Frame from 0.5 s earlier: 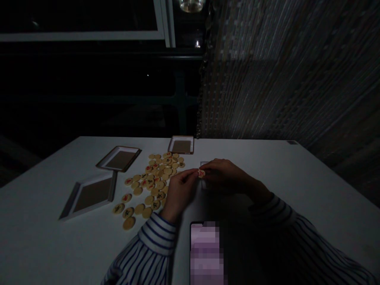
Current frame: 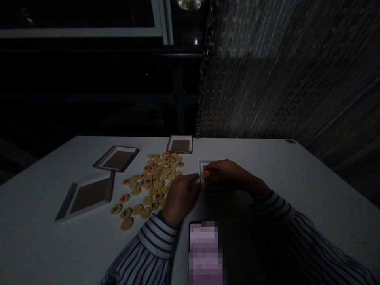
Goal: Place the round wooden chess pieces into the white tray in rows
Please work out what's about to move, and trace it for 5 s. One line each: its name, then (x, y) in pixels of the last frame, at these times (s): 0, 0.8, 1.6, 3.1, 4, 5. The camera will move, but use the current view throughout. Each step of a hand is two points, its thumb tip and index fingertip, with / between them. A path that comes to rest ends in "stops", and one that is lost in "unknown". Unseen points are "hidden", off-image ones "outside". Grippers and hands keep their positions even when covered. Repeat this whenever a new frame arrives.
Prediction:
round wooden chess piece with red character: (205, 173) hidden hidden hidden hidden (206, 187)
left hand: (198, 184)/(199, 175) (201, 189)/(204, 182) (202, 188)/(205, 184) (202, 187)/(204, 183) (203, 187)/(204, 182) (204, 188)/(204, 185)
right hand: (207, 175)/(205, 175) (206, 182)/(209, 184) (205, 183)/(209, 185) (205, 185)/(204, 185) (218, 164)/(217, 165) (228, 167)/(227, 164)

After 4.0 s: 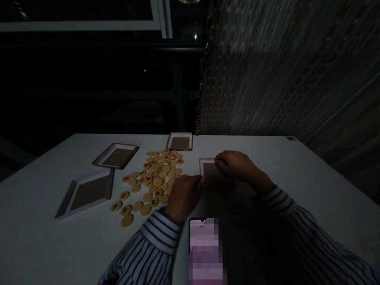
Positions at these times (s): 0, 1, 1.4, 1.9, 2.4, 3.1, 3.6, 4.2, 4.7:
left hand: (203, 184)/(203, 179) (204, 185)/(204, 182) (199, 184)/(199, 176) (166, 174)/(165, 168) (133, 176)/(133, 172) (124, 181)/(128, 174) stops
right hand: (218, 161)/(217, 162) (228, 164)/(227, 161) (223, 160)/(222, 152) (216, 160)/(212, 154) (200, 170)/(196, 166) (150, 179)/(151, 180) (146, 180)/(150, 181) (143, 182)/(144, 182) (138, 193)/(143, 195)

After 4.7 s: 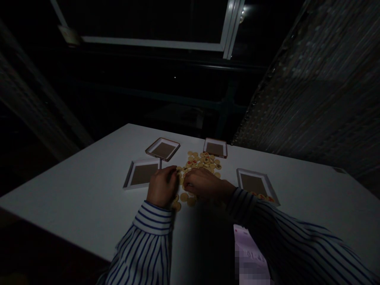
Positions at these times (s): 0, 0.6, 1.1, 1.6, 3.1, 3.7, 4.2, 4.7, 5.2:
round wooden chess piece with red character: hidden (192, 180) (192, 179) (199, 178) (193, 211) (189, 213) (187, 214) (186, 213) hidden
left hand: (176, 172)/(177, 167) (184, 174)/(185, 171) (188, 178)/(190, 173) (198, 183)/(197, 174) (195, 211)/(194, 205) (190, 214)/(189, 209) (189, 216)/(186, 208) (189, 215)/(185, 207) (203, 198)/(202, 188)
right hand: (187, 186)/(188, 188) (207, 181)/(202, 180) (203, 181)/(199, 179) (201, 177)/(200, 178) (207, 190)/(203, 189) (205, 191)/(203, 192) (203, 194)/(202, 194) (211, 184)/(210, 187) (227, 184)/(222, 184)

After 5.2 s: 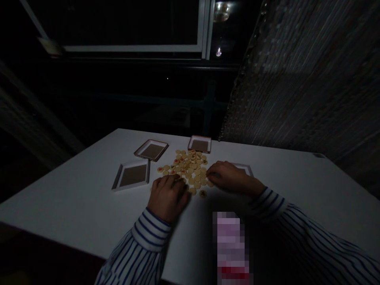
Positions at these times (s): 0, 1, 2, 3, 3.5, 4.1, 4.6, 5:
round wooden chess piece with dark character: hidden (208, 178) (211, 175) (210, 177) (213, 181) (215, 184) stops
left hand: (187, 192)/(186, 183) (204, 179)/(206, 174) (207, 180)/(209, 173) (209, 177)/(208, 177) (204, 180)/(203, 176) (204, 185)/(202, 179) stops
right hand: (210, 177)/(207, 177) (212, 186)/(213, 183) (214, 176)/(211, 177) (213, 181)/(209, 176) (214, 185)/(212, 179) stops

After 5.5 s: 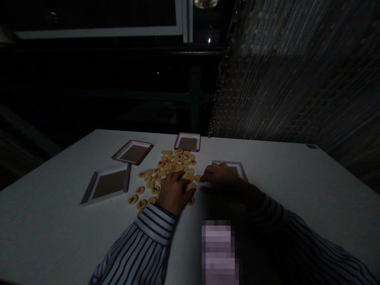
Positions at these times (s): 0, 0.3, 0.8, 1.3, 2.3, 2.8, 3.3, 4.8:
round wooden chess piece with red character: (191, 186) (191, 184) (192, 177) (195, 178) (195, 178) (197, 176) (205, 167) (219, 167)
left hand: (193, 189)/(191, 183) (193, 187)/(192, 180) (194, 180)/(191, 176) (195, 179)/(195, 178) (191, 177)/(193, 178) (191, 175)/(194, 176) (193, 176)/(194, 173) (220, 169)/(217, 166)
right hand: (202, 190)/(201, 182) (202, 186)/(202, 179) (201, 180)/(195, 174) (199, 181)/(194, 177) (199, 181)/(194, 177) (199, 180)/(195, 174) (208, 173)/(202, 165) (221, 172)/(216, 167)

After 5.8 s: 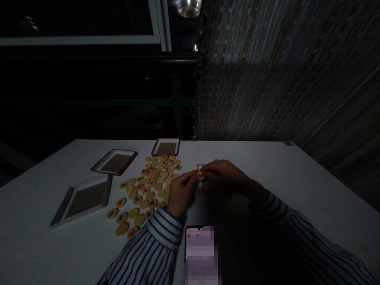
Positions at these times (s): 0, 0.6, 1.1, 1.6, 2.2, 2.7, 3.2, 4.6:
left hand: (199, 175)/(201, 171) (204, 176)/(200, 169) (202, 175)/(198, 170) (200, 175)/(199, 171) (200, 176)/(201, 170) (201, 176)/(200, 170) (200, 175)/(199, 171) (204, 188)/(200, 174)
right hand: (203, 173)/(198, 174) (204, 170)/(199, 170) (204, 171)/(199, 170) (203, 173)/(200, 170) (203, 172)/(199, 171) (204, 173)/(200, 172) (204, 172)/(199, 171) (205, 175)/(207, 175)

